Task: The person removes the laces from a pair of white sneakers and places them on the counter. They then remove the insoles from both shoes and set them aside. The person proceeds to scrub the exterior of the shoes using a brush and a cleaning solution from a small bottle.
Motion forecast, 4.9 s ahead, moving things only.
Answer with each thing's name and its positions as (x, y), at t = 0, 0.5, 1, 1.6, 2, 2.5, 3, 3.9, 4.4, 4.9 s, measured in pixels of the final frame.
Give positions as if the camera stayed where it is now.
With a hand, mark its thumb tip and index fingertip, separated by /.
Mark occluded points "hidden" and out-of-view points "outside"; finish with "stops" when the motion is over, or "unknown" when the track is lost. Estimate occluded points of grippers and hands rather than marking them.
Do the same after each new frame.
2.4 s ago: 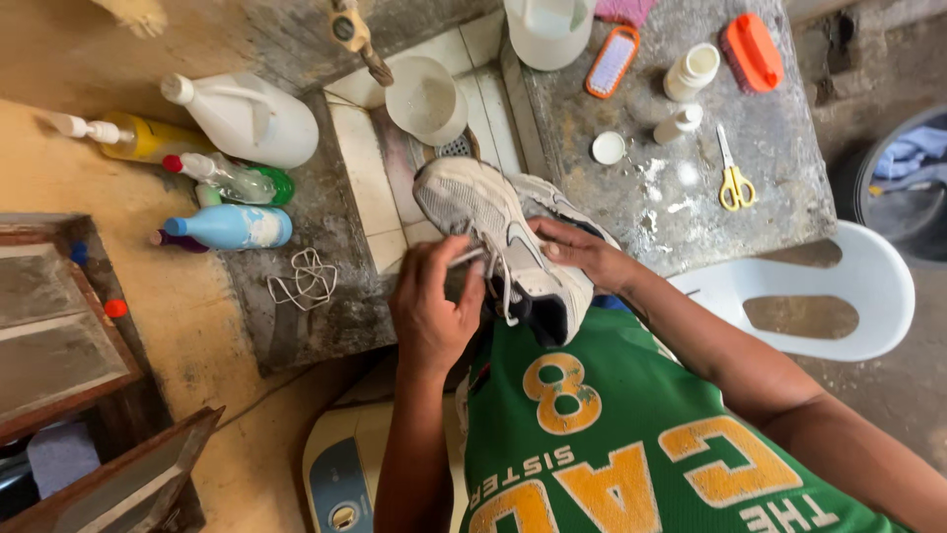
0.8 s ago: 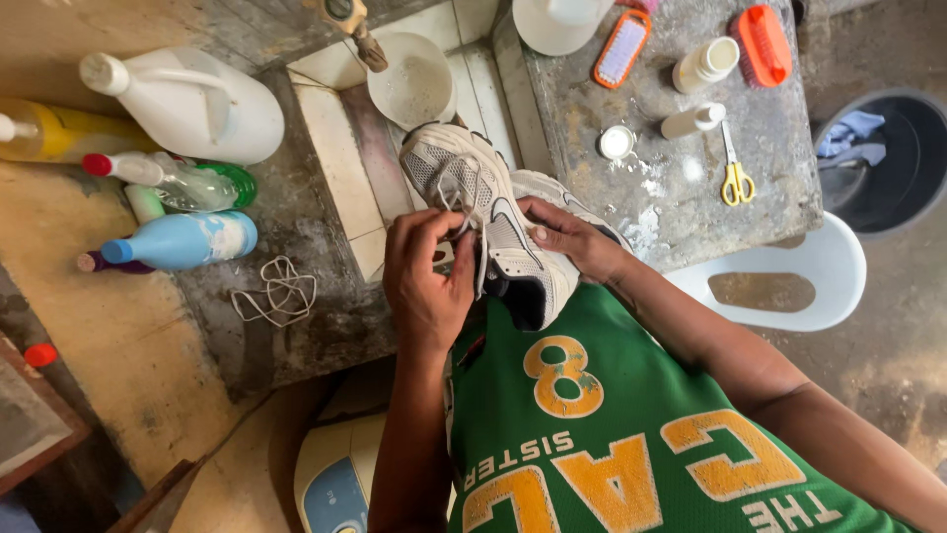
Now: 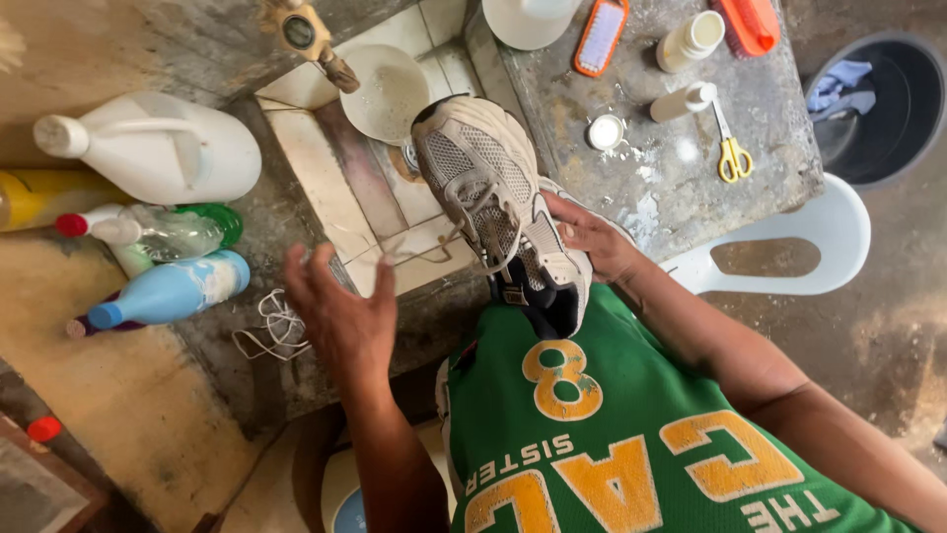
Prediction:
white mesh sneaker: (500, 210) (480, 230) (473, 221) (497, 169) (510, 183) (503, 215) (487, 202) (481, 247) (505, 235) (488, 246)
white shoelace: (444, 234) (457, 238) (408, 248) (444, 252) (479, 283) (516, 297) (460, 381) (403, 264) (402, 256) (477, 215)
left hand: (382, 257)/(348, 250) (438, 233)/(427, 229) (409, 255)/(391, 270) (395, 277)/(407, 297) (427, 296)/(424, 279) (482, 260)/(473, 241) (543, 351)/(548, 338) (267, 317)/(259, 313) (288, 321)/(256, 293) (473, 238)/(458, 229)
right hand: (562, 233)/(520, 196) (523, 249)/(500, 211) (514, 249)/(507, 192) (526, 217)/(538, 163) (557, 211)/(526, 158) (553, 231)/(509, 193) (534, 216)/(496, 188) (538, 234)/(491, 232) (552, 229)/(507, 220) (532, 243)/(498, 217)

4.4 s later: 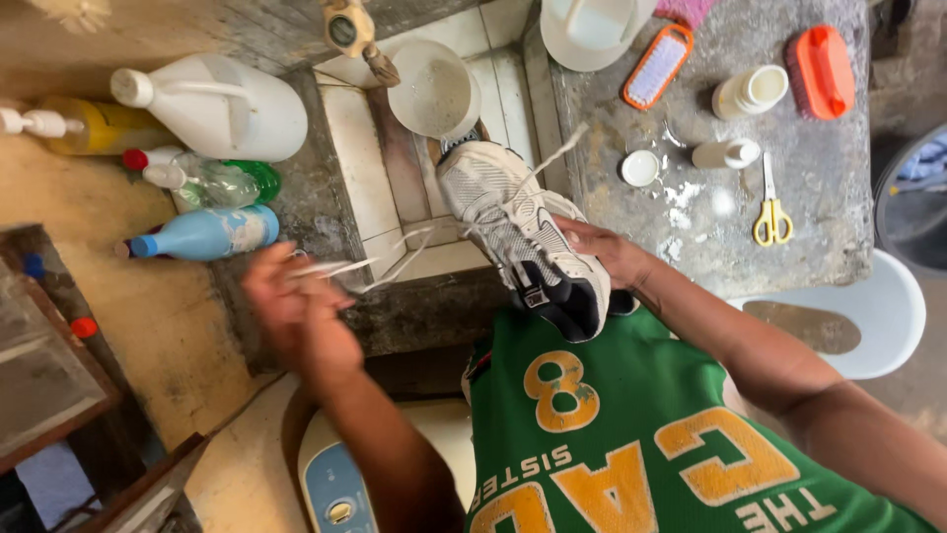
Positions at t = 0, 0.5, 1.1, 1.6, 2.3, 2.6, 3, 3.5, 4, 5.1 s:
white mesh sneaker: (524, 237) (506, 245) (529, 203) (511, 241) (535, 214) (532, 228) (543, 226) (543, 223) (521, 230) (480, 284)
white shoelace: (414, 244) (476, 218) (460, 203) (462, 224) (244, 376) (246, 398) (294, 291) (298, 305) (258, 330) (258, 330)
left hand: (304, 289)/(280, 259) (481, 236)/(466, 227) (399, 257)/(372, 232) (406, 252)/(410, 265) (140, 462)/(142, 467) (60, 506)/(72, 501) (298, 283)/(294, 291) (303, 304)/(301, 308) (502, 314)/(450, 252) (434, 321)/(409, 323)
right hand: (569, 237)/(529, 222) (547, 248)/(520, 218) (586, 219)/(541, 197) (567, 241)/(531, 218) (587, 226)/(549, 206) (584, 239)/(550, 213) (594, 241)/(559, 215) (595, 231)/(564, 215) (566, 236)/(533, 235) (514, 299)/(491, 274)

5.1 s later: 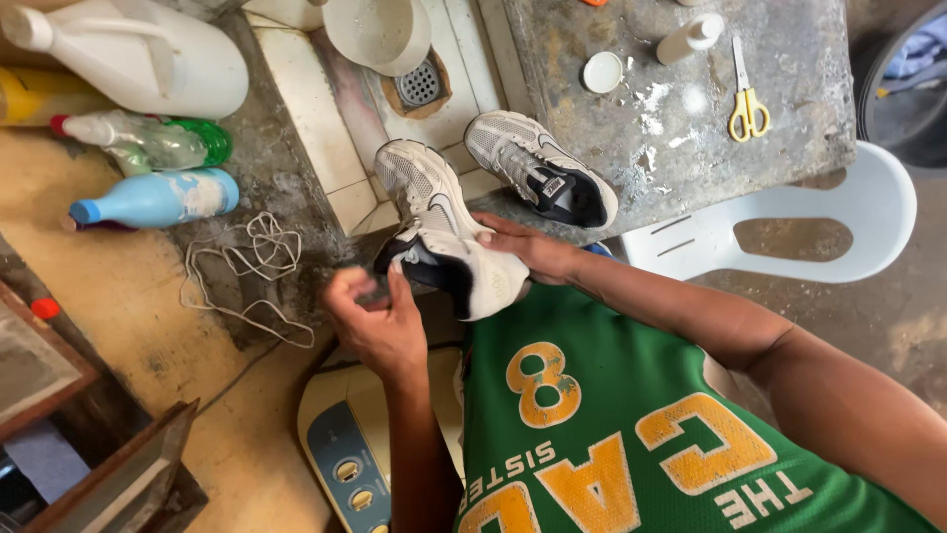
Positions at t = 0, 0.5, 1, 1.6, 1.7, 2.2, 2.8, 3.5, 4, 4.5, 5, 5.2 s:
white mesh sneaker: (448, 230) (443, 250) (449, 253) (449, 265) (451, 254) (457, 231) (474, 231) stops
white mesh sneaker: (540, 170) (540, 170) (540, 170) (540, 170) (540, 170) (540, 170) (540, 170) (540, 170) (559, 150) (540, 150) (539, 143) (547, 142)
grey insole: hidden hidden hidden (440, 311) (426, 326) (315, 312) (362, 257) stops
left hand: (396, 266)/(370, 272) (450, 291)/(450, 278) (463, 279)/(459, 263) (449, 317)/(435, 310) (430, 337)/(409, 334) (342, 320)/(318, 319) (405, 285)/(374, 286) (572, 270)/(563, 255) (588, 185)/(592, 178) (580, 194)/(578, 165) (581, 169)/(579, 162) (577, 179)/(578, 168)
right hand: (483, 241)/(461, 221) (478, 286)/(461, 221) (483, 283)/(472, 221) (479, 269)/(467, 230) (483, 261)/(472, 223) (503, 219)/(478, 229) (538, 214)/(528, 229) (593, 197)/(608, 171) (607, 175)/(615, 159) (595, 169)/(606, 161) stops

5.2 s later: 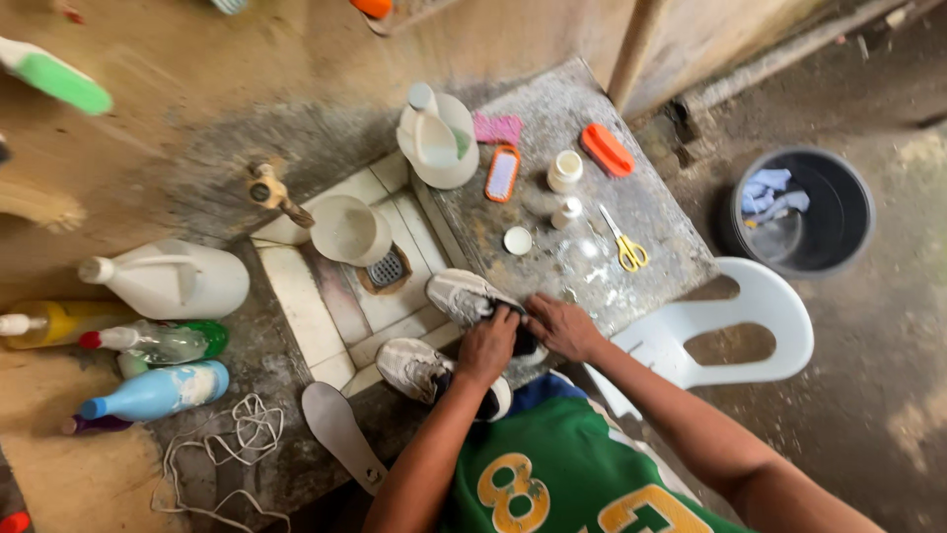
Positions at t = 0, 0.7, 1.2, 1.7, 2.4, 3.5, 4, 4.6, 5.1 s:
white mesh sneaker: (435, 376) (435, 376) (435, 376) (435, 376) (435, 376) (435, 376) (444, 386) (379, 378) (388, 360)
white mesh sneaker: (482, 306) (480, 321) (479, 317) (477, 317) (482, 336) (453, 336) (468, 336) stops
grey insole: hidden (504, 321) (504, 318) (486, 352) (300, 475) (281, 466) (248, 464) stops
left hand: (514, 329)/(513, 321) (527, 325)/(524, 323) (527, 332)/(528, 324) (508, 323)/(508, 321) (268, 487)/(308, 459) (388, 453)/(357, 453) (458, 416)/(413, 390) (352, 419)/(350, 404) (349, 414)/(354, 405)
right hand: (525, 320)/(529, 309) (534, 325)/(540, 315) (534, 322)/(542, 313) (540, 329)/(534, 312) (526, 341)/(537, 318) (499, 384)/(504, 368) (495, 401)/(486, 363) (434, 398)/(429, 366) (425, 416)/(417, 369)

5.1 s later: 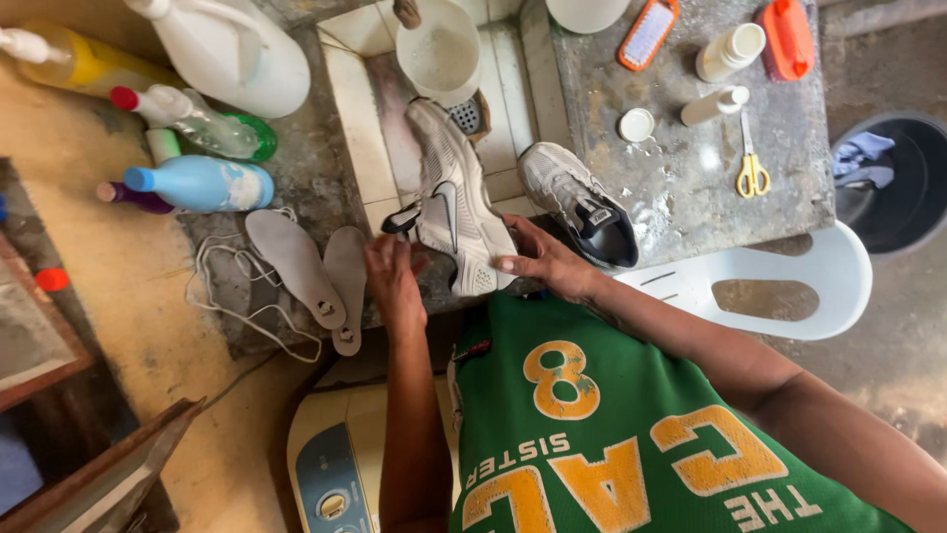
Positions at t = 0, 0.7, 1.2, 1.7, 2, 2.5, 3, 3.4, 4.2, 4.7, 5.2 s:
white mesh sneaker: (457, 200) (409, 231) (426, 197) (435, 197) (456, 230) (442, 240) (456, 228) stops
white mesh sneaker: (579, 204) (579, 204) (579, 204) (565, 183) (573, 186) (665, 203) (682, 196) stops
white shoelace: (240, 296) (240, 296) (240, 296) (240, 296) (240, 296) (240, 296) (240, 296) (210, 281) (198, 277) (199, 256) (211, 224)
left hand: (397, 243)/(399, 237) (379, 267)/(402, 241) (386, 236)/(415, 210) (437, 236)/(433, 231) (451, 276)/(444, 266) (450, 277)/(440, 279) (287, 293)/(277, 291) (223, 287)/(198, 319) (262, 237)/(244, 251) (239, 239)/(229, 242) (202, 233)/(168, 238)
right hand: (501, 270)/(489, 221) (479, 292)/(459, 252) (488, 268)/(472, 227) (572, 231)/(582, 169) (599, 229)/(592, 180) (711, 244)/(693, 195) (719, 231)/(713, 188) (693, 213)/(690, 189) (637, 207)/(628, 184) (626, 207)/(614, 185) (618, 211)/(607, 189)

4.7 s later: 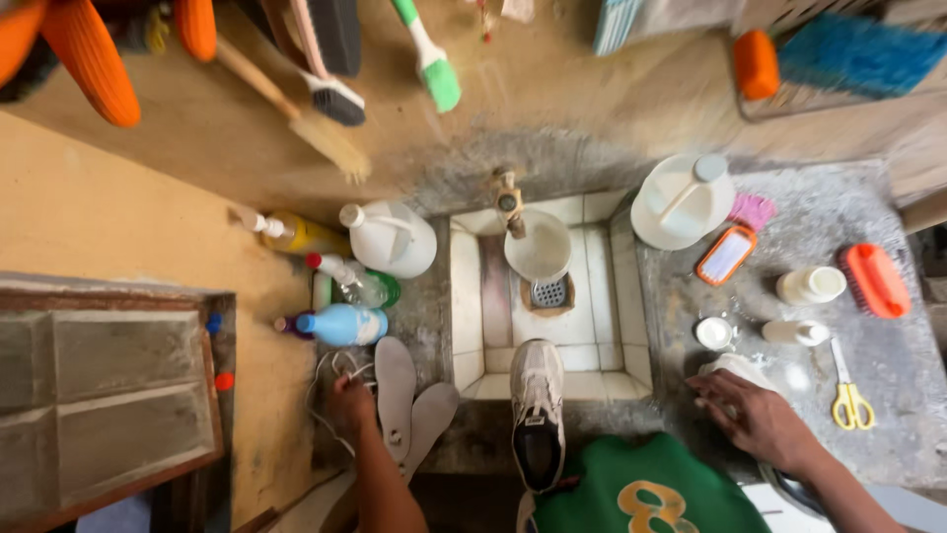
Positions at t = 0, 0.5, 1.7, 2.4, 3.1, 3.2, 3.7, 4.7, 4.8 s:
white shoelace: (337, 388) (362, 372) stops
small white bottle: (321, 290) (321, 290) (321, 290) (321, 290) (325, 331) (322, 355) (301, 338) (321, 322) (315, 346)
left hand: (354, 368)/(346, 369) (331, 361)/(306, 360) (347, 355)/(322, 340) (344, 332)/(341, 327) (344, 365)/(327, 361) (345, 373)/(336, 374) (330, 339)/(324, 342) (331, 335)/(314, 337) (321, 344)/(304, 346)
right hand: (705, 404)/(692, 380) (696, 407)/(685, 383) (688, 390)/(674, 372) (689, 386)/(678, 368) (687, 377)/(672, 356) (683, 375)/(668, 354) (670, 378)/(655, 356) (659, 393)/(651, 379) (674, 387)/(667, 374)

